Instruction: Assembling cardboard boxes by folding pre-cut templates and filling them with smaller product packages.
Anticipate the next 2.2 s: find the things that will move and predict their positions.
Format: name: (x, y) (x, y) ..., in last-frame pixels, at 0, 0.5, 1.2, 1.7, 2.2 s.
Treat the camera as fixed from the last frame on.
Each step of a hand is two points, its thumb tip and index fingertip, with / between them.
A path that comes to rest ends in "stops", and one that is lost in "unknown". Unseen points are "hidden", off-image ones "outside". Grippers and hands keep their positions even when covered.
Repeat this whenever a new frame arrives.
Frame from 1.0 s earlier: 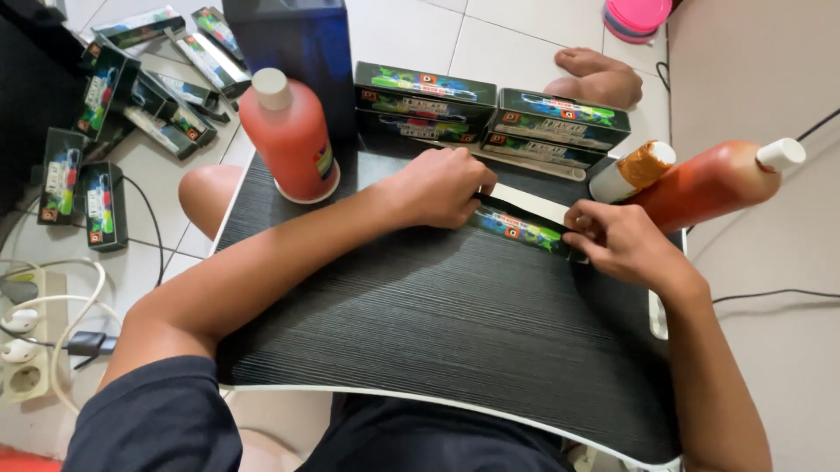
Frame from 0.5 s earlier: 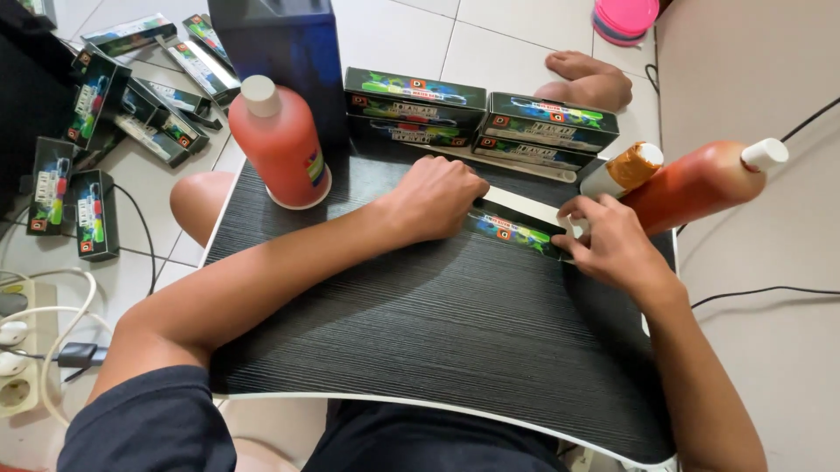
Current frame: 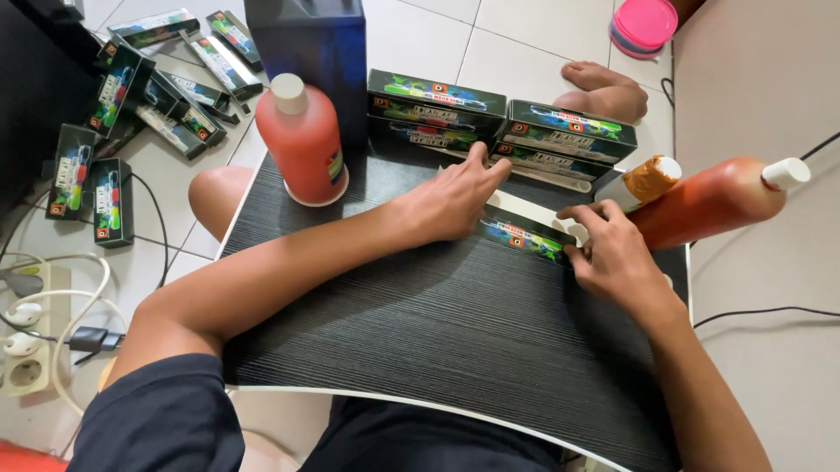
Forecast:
left hand: (474, 209)/(497, 175) (480, 208)/(470, 208) (461, 212)/(470, 217) (453, 207)/(466, 221) (455, 216)/(466, 221)
right hand: (568, 252)/(560, 214) (567, 254)/(570, 243) (602, 261)/(572, 244) (592, 263)/(561, 245) (581, 261)/(573, 253)

